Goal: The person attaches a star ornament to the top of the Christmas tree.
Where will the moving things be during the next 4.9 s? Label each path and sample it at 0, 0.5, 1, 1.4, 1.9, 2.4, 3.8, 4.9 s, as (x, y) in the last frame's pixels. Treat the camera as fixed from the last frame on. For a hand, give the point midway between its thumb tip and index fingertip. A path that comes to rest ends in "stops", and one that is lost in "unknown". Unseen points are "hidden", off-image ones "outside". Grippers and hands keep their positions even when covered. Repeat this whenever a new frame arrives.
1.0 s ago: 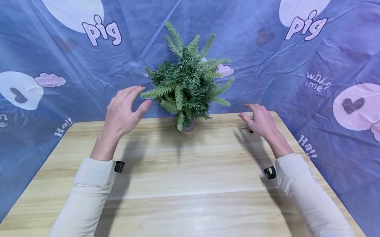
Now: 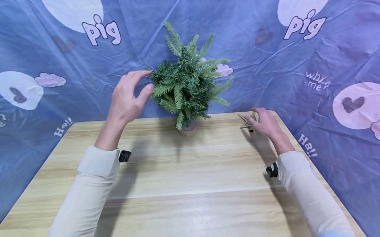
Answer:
left hand: (153, 77) (161, 68) (165, 68) (167, 66) (172, 65) (178, 70) (180, 78) (179, 78)
right hand: (253, 113) (255, 115) (257, 118) (259, 121) (260, 122) (262, 123) (265, 124) (262, 122)

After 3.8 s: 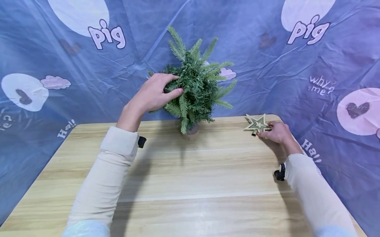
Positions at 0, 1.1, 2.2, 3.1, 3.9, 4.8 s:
gold star tree topper: (257, 124) (254, 123) (251, 113) (247, 107) (243, 101) (246, 92)
right hand: (268, 128) (265, 126) (263, 116) (258, 111) (253, 105) (256, 97)

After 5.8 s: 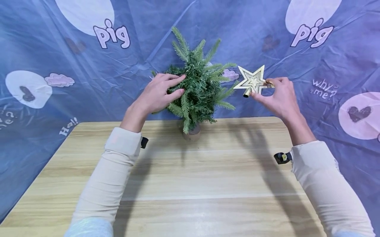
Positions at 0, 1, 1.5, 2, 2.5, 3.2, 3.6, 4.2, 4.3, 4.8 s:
gold star tree topper: (252, 81) (251, 70) (250, 62) (245, 59) (240, 56) (233, 50) (228, 49) (223, 45) (222, 45) (216, 44)
right hand: (264, 86) (263, 74) (262, 67) (257, 64) (253, 61) (245, 55) (240, 53) (234, 49) (233, 49) (227, 47)

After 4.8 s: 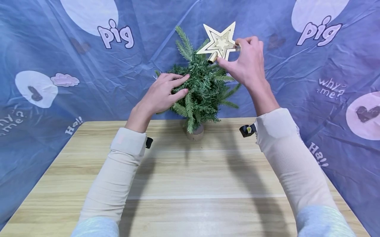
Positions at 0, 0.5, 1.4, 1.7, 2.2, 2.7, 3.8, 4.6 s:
gold star tree topper: (220, 43) (217, 39) (210, 33) (209, 32) (207, 31) (204, 33) (194, 38) (195, 37)
right hand: (232, 46) (228, 42) (222, 37) (221, 36) (220, 35) (215, 39) (209, 42) (209, 42)

